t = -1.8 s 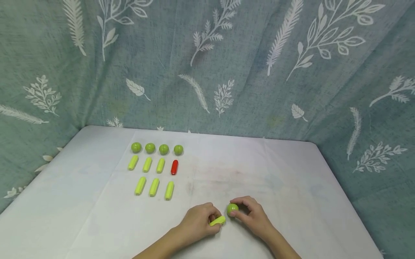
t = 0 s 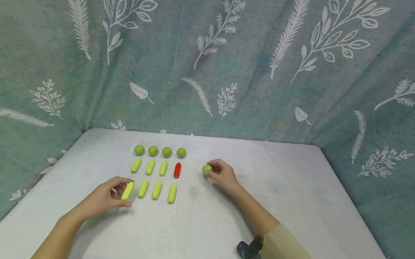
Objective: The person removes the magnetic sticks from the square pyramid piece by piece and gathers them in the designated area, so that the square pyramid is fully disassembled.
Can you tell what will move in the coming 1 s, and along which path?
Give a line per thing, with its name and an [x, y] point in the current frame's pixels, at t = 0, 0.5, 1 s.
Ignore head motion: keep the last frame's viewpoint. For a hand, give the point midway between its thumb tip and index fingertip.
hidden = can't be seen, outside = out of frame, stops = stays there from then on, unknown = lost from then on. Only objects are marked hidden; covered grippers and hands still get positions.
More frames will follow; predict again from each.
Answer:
green magnetic ball: [207, 170] [198, 155] [197, 154]
right hand: [198, 167] [190, 153] [188, 152]

